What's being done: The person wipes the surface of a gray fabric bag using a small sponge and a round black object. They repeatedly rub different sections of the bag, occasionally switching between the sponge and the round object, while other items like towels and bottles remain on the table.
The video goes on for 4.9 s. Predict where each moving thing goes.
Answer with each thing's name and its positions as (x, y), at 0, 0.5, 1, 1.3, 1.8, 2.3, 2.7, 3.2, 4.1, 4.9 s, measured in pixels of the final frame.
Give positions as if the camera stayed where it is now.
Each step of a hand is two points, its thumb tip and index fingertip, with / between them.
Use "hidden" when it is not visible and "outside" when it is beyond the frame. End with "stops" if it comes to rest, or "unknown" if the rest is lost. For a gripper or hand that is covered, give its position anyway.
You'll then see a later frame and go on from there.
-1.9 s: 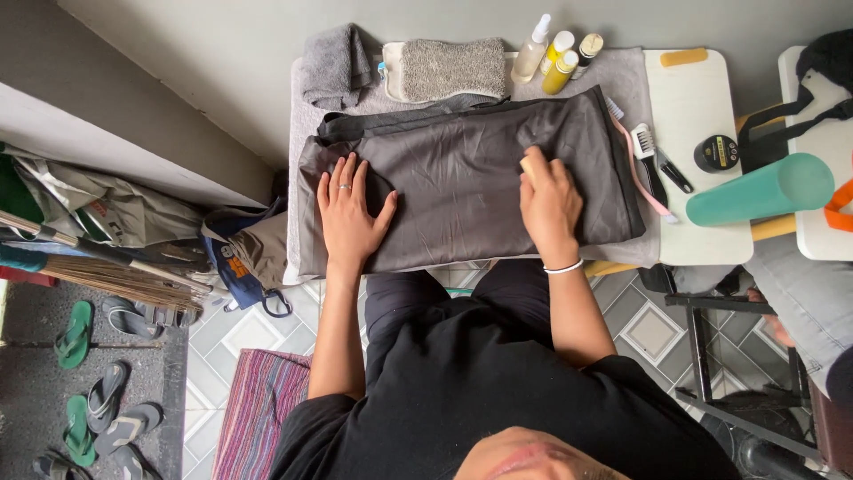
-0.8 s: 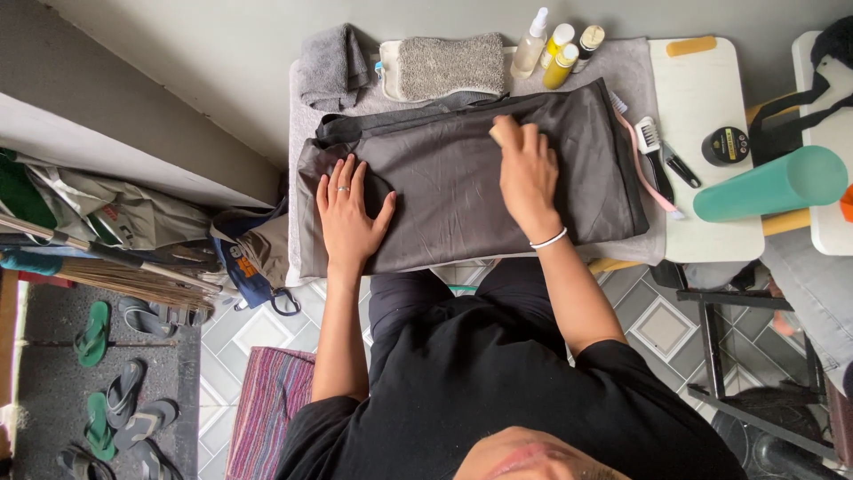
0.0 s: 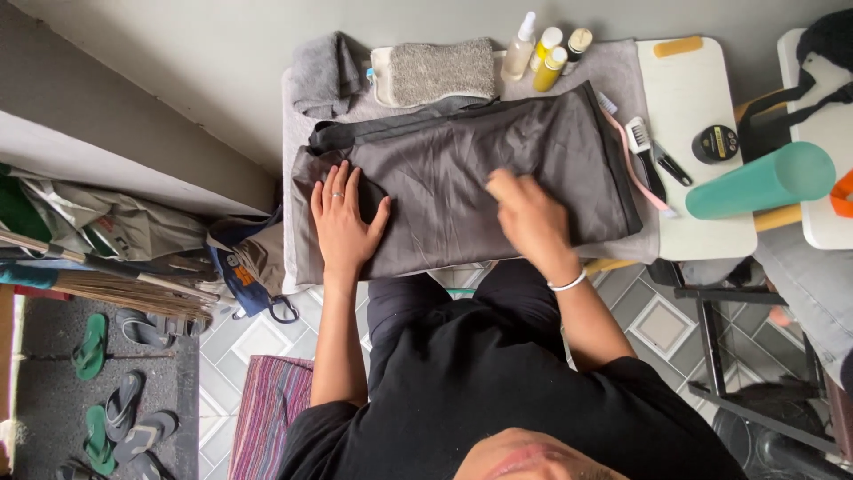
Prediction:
small tan sponge: (500, 188) (474, 207) (516, 189) (506, 184) (492, 163) (438, 166) (397, 184) (364, 182) (379, 219) (414, 206)
round black object: (360, 197) (363, 196) (362, 196) (361, 197) (363, 197) (324, 212) (320, 212) (315, 214) (313, 215) (321, 213)
left hand: (390, 200)/(358, 170) (391, 199)/(359, 170) (390, 200)/(358, 170) (389, 198)/(357, 170) (395, 204)/(357, 169) (344, 215)/(317, 187) (346, 211)/(314, 189) (341, 212)/(311, 189) (339, 209)/(309, 191) (349, 210)/(311, 188)
right hand: (501, 205)/(491, 178) (476, 225)/(463, 194) (517, 206)/(508, 177) (512, 202)/(498, 169) (500, 182)/(486, 152) (447, 184)/(435, 163) (410, 197)/(399, 182) (379, 196)/(371, 183) (394, 231)/(372, 211) (431, 216)/(408, 193)

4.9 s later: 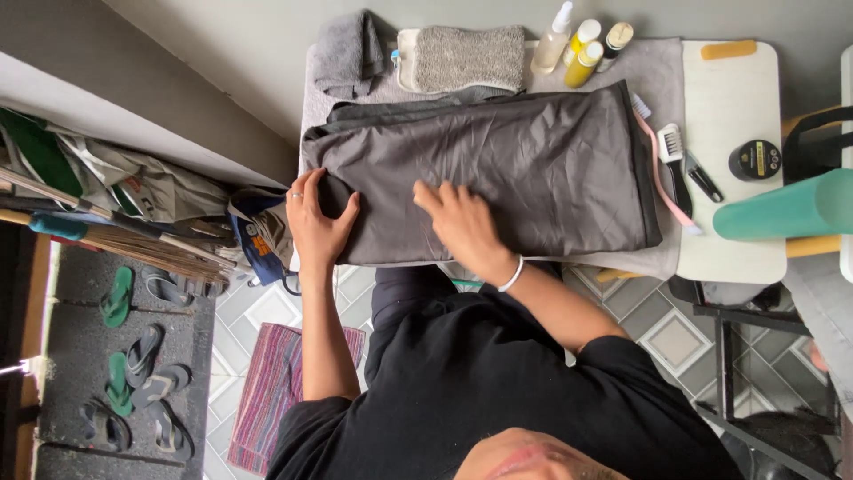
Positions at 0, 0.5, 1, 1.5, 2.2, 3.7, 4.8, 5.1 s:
small tan sponge: (424, 197) (579, 174) (500, 205) (490, 201) (460, 187) (554, 166) (555, 161) (551, 136)
round black object: (331, 196) (335, 197) (336, 200) (335, 197) (338, 200) (509, 140) stops
left hand: (358, 196)/(323, 170) (359, 196)/(326, 171) (362, 198)/(328, 174) (359, 195)/(325, 170) (363, 201)/(330, 173) (535, 188)/(517, 125) (529, 197)/(513, 127) (531, 194)/(513, 126)
right hand: (441, 209)/(418, 184) (578, 197)/(586, 154) (496, 215)/(494, 192) (487, 218)/(480, 188) (462, 204)/(449, 178) (544, 182)/(563, 149) (545, 176)/(565, 144) (543, 152)/(562, 120)

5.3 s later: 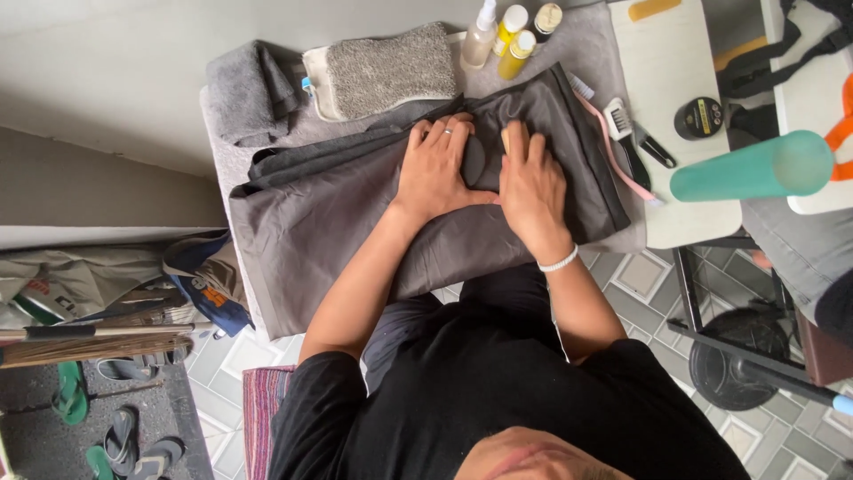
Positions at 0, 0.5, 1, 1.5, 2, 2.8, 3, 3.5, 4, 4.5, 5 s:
small tan sponge: (509, 140) (492, 96) (516, 162) (501, 114) (494, 109) (523, 175) (507, 142) (501, 150) (488, 110) (504, 174) (496, 166)
round black object: (465, 159) (468, 154) (466, 153) (465, 155) (467, 154) (465, 154) (465, 154) (464, 151) (461, 146) stops
left hand: (504, 208)/(469, 138) (502, 204)/(469, 137) (501, 191)/(467, 135) (500, 192)/(469, 136) (494, 195)/(469, 132) (495, 174)/(468, 135) (493, 169)/(469, 132) (486, 167)/(467, 129) (477, 162)/(464, 123) (480, 164)/(466, 121) (478, 164)/(464, 116)
right hand: (503, 158)/(516, 122) (487, 116)/(495, 77) (511, 184)/(520, 143) (497, 133)/(507, 94) (487, 123)/(496, 94) (516, 192)/(532, 158) (501, 163)/(511, 127) (497, 167)/(506, 132) (486, 134)/(489, 93) (500, 192)/(506, 156) (494, 184)/(499, 150)

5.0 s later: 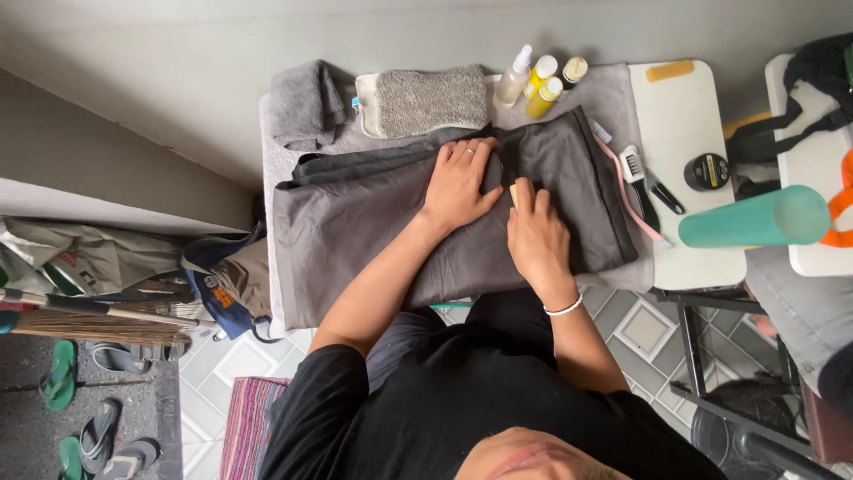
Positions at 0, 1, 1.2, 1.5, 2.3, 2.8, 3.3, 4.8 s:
small tan sponge: (517, 195) (523, 221) (511, 181) (514, 176) (519, 216) (512, 212) (492, 199) (486, 209)
left hand: (501, 191)/(494, 147) (498, 191)/(495, 153) (499, 187)/(496, 147) (493, 186)/(494, 145) (495, 190)/(495, 152) (497, 170)/(491, 144) stops
right hand: (513, 211)/(522, 181) (518, 237)/(527, 205) (506, 197)/(512, 164) (506, 195)/(515, 162) (513, 235)/(518, 203) (507, 228)/(512, 198) (483, 213)/(488, 191) (478, 225)/(487, 200)

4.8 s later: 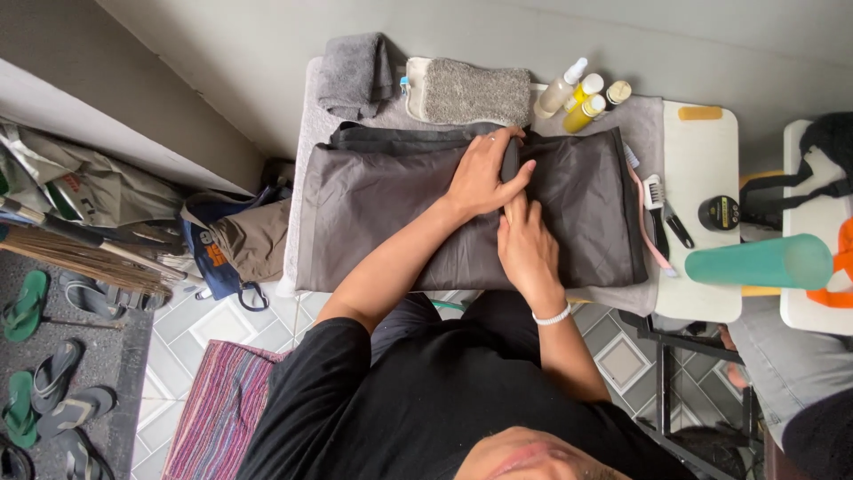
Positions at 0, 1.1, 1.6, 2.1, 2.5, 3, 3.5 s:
small tan sponge: (512, 205) hidden (515, 205) (511, 199) (509, 194) (506, 188) hidden
round black object: (509, 159) (506, 150) (509, 158) (503, 153) (492, 145) (491, 140) (497, 145)
left hand: (534, 165)/(524, 134) (529, 150)/(519, 126) (533, 161)/(524, 136) (527, 152)/(518, 132) (512, 141)/(505, 125) (511, 134)/(505, 124) (515, 144)/(510, 130)
right hand: (502, 219)/(514, 197) (494, 179)/(514, 160) (504, 216)/(515, 193) (506, 187)/(517, 171) (495, 188)/(505, 174) (500, 207)/(506, 178) (507, 188)/(515, 153)

